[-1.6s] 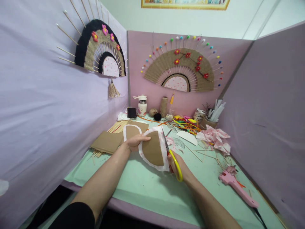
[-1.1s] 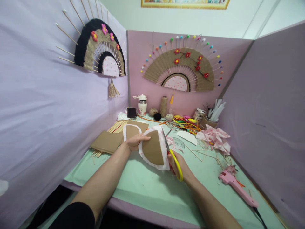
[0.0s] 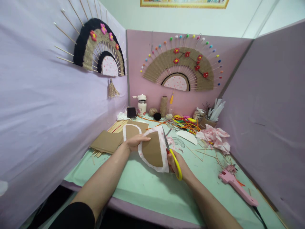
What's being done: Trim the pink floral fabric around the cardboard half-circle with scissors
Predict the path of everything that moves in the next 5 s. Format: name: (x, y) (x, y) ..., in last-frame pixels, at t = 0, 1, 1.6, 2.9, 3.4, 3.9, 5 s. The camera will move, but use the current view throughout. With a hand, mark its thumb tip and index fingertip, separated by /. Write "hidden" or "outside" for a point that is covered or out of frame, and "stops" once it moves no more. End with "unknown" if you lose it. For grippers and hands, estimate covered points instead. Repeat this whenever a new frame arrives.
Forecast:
cardboard half-circle with pink floral fabric: (153, 149) (154, 151) (154, 151) (152, 140) (152, 141) stops
left hand: (151, 139)/(156, 137) (151, 141)/(157, 137) (151, 141)/(156, 137) (145, 132)/(151, 130) (147, 133)/(153, 130) stops
right hand: (166, 152)/(169, 161) (166, 152)/(169, 160) (165, 152)/(170, 160) (172, 150)/(169, 155) (166, 153)/(169, 162) stops

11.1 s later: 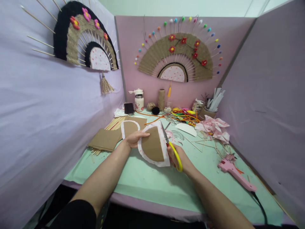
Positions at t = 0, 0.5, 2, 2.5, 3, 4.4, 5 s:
cardboard half-circle with pink floral fabric: (154, 144) (154, 145) (161, 147) (161, 154) (160, 160) (163, 151) (161, 148)
yellow-handled scissors: (171, 147) (171, 147) (177, 137) (179, 136) hidden (175, 138) (175, 138)
left hand: (150, 135)/(156, 131) (150, 135)/(156, 130) (155, 136)/(160, 133) (161, 142)/(165, 136) (162, 149)/(168, 138) (164, 140)/(166, 133) (162, 137)/(163, 132)
right hand: (164, 147)/(169, 155) (163, 148)/(170, 154) (167, 141)/(170, 144) (171, 136)/(171, 142) unknown

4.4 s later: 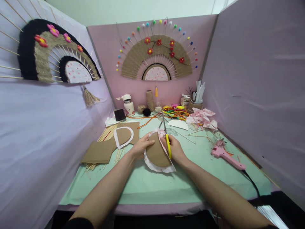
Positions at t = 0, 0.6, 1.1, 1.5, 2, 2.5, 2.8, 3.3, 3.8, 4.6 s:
cardboard half-circle with pink floral fabric: (157, 152) (155, 149) (156, 138) (152, 132) (130, 122) stops
yellow-handled scissors: (167, 136) (166, 137) (175, 133) (174, 131) (163, 144) stops
left hand: (156, 141)/(158, 133) (153, 139)/(155, 133) (148, 141)/(156, 134) (150, 135)/(152, 129) (130, 126)/(132, 120) stops
right hand: (160, 138)/(163, 142) (158, 141)/(164, 144) (163, 137)/(166, 137) (166, 132)/(168, 136) (157, 146)/(162, 150) (156, 149)/(162, 153) stops

